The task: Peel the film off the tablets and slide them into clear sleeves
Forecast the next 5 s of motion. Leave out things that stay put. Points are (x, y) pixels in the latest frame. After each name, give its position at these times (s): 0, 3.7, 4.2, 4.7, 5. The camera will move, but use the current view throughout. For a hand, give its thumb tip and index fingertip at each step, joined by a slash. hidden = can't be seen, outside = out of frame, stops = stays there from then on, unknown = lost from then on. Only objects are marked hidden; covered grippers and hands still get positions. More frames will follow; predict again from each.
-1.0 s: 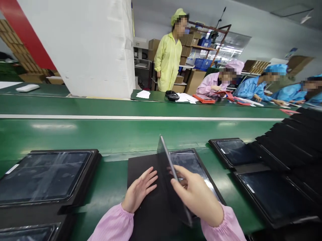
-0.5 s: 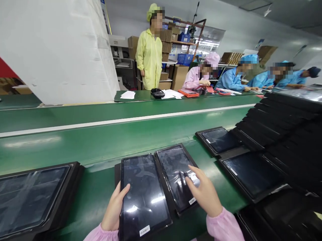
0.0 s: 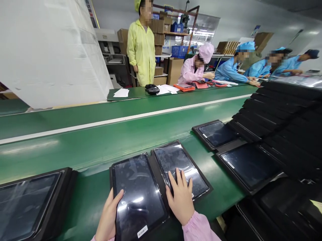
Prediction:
black tablet: (137, 195) hidden hidden (201, 130) (201, 130)
black tablet: (180, 172) hidden hidden hidden (235, 157)
black foam tray: (53, 221) hidden outside (93, 202) (133, 184)
black tablet: hidden hidden outside (69, 234) (111, 186)
black tablet: (24, 208) (24, 208) (16, 201) (128, 164) (166, 167)
clear protective film: hidden hidden outside (71, 232) (112, 186)
clear protective film: hidden (8, 207) (15, 202) (127, 164) (166, 168)
right hand: (171, 185)/(168, 172) (137, 169)/(137, 158) (65, 168)/(70, 162) (151, 166)/(158, 160) (193, 187)/(195, 185)

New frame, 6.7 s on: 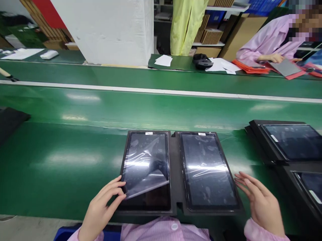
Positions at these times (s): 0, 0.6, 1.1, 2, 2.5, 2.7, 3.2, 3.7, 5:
clear protective film: (146, 166) (132, 162) (133, 166) (150, 169) (159, 175) (165, 175) (162, 175) (157, 181) (147, 179)
left hand: (121, 194)/(122, 197) (105, 192)/(106, 197) (105, 194)/(108, 197) (121, 200)/(121, 171) (122, 204)/(120, 170) (122, 206)/(120, 170) (121, 206)/(121, 170) (120, 197)/(124, 173) (121, 187)/(124, 174)
right hand: (241, 179)/(238, 174) (175, 191)/(166, 186) (171, 181)/(163, 173) (158, 138)/(160, 138) (173, 144)/(179, 146) (176, 144)/(183, 147) (173, 146)/(182, 151) (176, 161)/(177, 170) (172, 160)/(167, 160)

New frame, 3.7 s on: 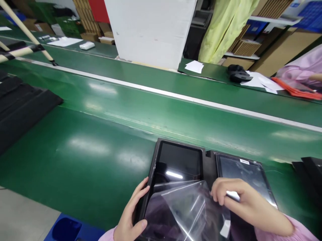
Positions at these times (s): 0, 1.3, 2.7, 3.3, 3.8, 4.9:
black tablet: (176, 191) (168, 191) stops
clear protective film: (187, 211) (173, 202) (168, 192) stops
clear protective film: (245, 194) (245, 194) (245, 194) (245, 194) (249, 218) (272, 235)
left hand: (145, 220)/(148, 188) (143, 204)/(144, 186) outside (214, 231)/(226, 211) (213, 227)/(228, 210) (207, 216)/(222, 208)
right hand: (218, 195)/(222, 210) (211, 190)/(205, 190) (272, 223)/(266, 206) (251, 167)/(245, 163) (261, 175)/(259, 178) (273, 176)/(272, 181)

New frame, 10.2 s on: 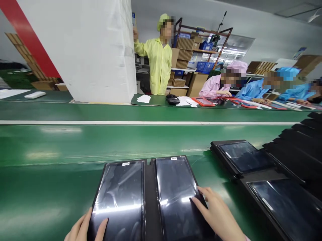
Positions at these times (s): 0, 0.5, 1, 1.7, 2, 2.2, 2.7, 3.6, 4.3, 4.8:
black tablet: hidden (120, 209) (124, 214) (125, 213) (105, 221) (117, 222) (138, 191) (137, 190) (141, 180) (142, 179)
black tablet: (180, 197) (177, 199) (173, 201) (182, 203) (146, 208) (127, 213) (164, 193) (144, 189) (147, 180) (149, 179)
clear protective film: hidden (120, 209) (124, 214) (125, 213) (105, 221) (113, 213) (134, 191) (132, 190) (135, 181) (136, 180)
clear protective film: (180, 197) (177, 199) (173, 201) (182, 203) (146, 208) (127, 213) hidden hidden hidden hidden
right hand: (194, 195)/(195, 188) (181, 196)/(191, 186) (184, 189)/(193, 177) (191, 190)/(197, 170) (161, 196)/(169, 173) (142, 198)/(149, 180) (138, 194)/(138, 163) (142, 178)/(144, 148) (147, 169)/(144, 147) (148, 168)/(145, 147)

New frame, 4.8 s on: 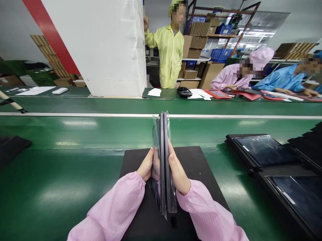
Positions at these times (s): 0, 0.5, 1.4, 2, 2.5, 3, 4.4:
black tablet: (162, 164) (162, 164) (163, 164) (163, 172) (165, 174) stops
black tablet: (168, 164) (168, 164) (170, 164) (171, 173) (172, 175) stops
clear protective film: (156, 164) (156, 164) (157, 164) (158, 172) stops
right hand: (170, 152)/(165, 135) (170, 151)/(166, 135) (171, 152)/(168, 136) (174, 158)/(171, 142) (174, 161)/(171, 147) (176, 160)/(173, 147) (176, 159)/(173, 145)

